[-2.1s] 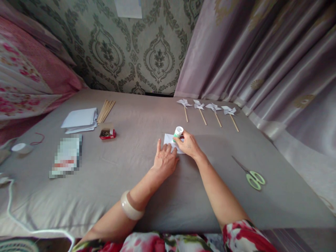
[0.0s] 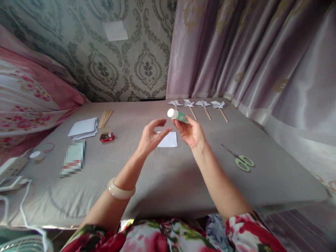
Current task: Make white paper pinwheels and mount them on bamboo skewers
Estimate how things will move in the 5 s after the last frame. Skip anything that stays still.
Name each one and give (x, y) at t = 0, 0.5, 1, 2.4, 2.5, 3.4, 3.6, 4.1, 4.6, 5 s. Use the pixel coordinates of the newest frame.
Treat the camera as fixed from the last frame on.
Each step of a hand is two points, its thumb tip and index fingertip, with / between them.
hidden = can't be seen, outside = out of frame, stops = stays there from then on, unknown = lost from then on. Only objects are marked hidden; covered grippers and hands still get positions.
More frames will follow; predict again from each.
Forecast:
green and white glue bottle: (178, 116) (158, 113) hidden (113, 131) stops
left hand: (171, 130)/(168, 123) (165, 120)/(162, 115) unknown
right hand: (184, 114)/(182, 117) (179, 124)/(176, 132) (187, 139)/(185, 135) (177, 144)/(178, 140) (175, 145)/(177, 140) (174, 146)/(177, 143) (174, 146)/(177, 143) (181, 134)/(182, 134) (181, 138)/(184, 133) (181, 139)/(182, 137)

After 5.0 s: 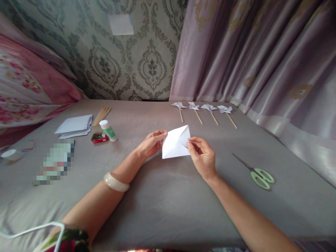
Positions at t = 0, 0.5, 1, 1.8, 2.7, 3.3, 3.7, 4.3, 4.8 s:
white paper square with diagonal cuts: (176, 142) (170, 146) stops
left hand: (169, 135)/(168, 135) (163, 149)/(164, 145) (163, 149)/(162, 147) (166, 157)/(165, 161) (167, 155)/(168, 155) (167, 154)/(169, 152) stops
right hand: (188, 144)/(189, 141) (178, 151)/(178, 145) (170, 157)/(170, 158) (171, 152)/(170, 155) (172, 151)/(175, 145) stops

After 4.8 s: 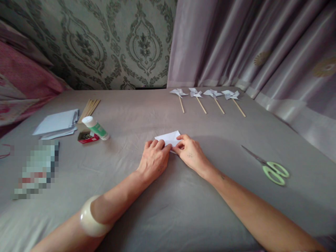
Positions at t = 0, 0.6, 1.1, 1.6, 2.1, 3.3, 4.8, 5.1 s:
white paper square with diagonal cuts: (169, 141) (169, 141) (175, 143) (175, 144) (173, 143) (168, 143) (165, 141) (165, 140)
left hand: (168, 151)/(170, 149) (169, 150)/(170, 150) (176, 151)/(172, 147) (175, 152)/(173, 150) (169, 152)/(176, 150) (160, 148)/(163, 148) (173, 158)/(167, 161) (173, 156)/(168, 159)
right hand: (173, 147)/(175, 140) (175, 145)/(176, 139) (188, 136)/(187, 133) (189, 137)/(188, 135) (188, 140)/(185, 139) (174, 156)/(173, 157) (172, 147)/(171, 143) (171, 145)/(171, 141)

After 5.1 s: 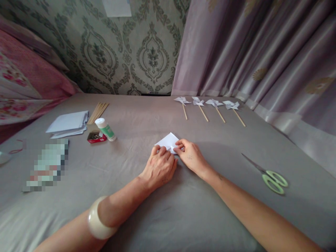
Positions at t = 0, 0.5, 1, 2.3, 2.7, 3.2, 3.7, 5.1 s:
left hand: (177, 160)/(172, 162) (177, 159)/(174, 158) (177, 160)/(174, 159) (177, 160)/(174, 159) (177, 159)/(174, 159) (174, 160)/(173, 161) (164, 148)/(166, 152) (161, 147)/(165, 151)
right hand: (175, 150)/(174, 145) (175, 149)/(175, 145) (175, 149)/(174, 145) (175, 149)/(172, 149) (175, 149)/(172, 150) (177, 151)/(174, 154) (176, 152)/(172, 154) (175, 150)/(171, 152)

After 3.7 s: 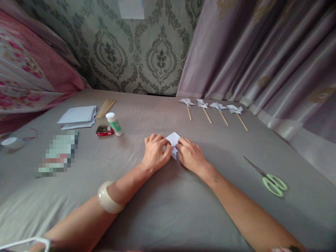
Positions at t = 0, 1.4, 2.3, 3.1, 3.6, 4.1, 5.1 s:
left hand: (169, 144)/(170, 149) (165, 143)/(169, 148) (170, 142)/(167, 151) (166, 141)/(165, 143) (161, 134)/(160, 136) (161, 135)/(163, 136) (166, 155)/(166, 159)
right hand: (180, 150)/(175, 151) (179, 148)/(175, 150) (183, 145)/(179, 143) (190, 137)/(191, 138) (180, 150)/(175, 147) (174, 156)/(173, 158) (173, 156)/(172, 158)

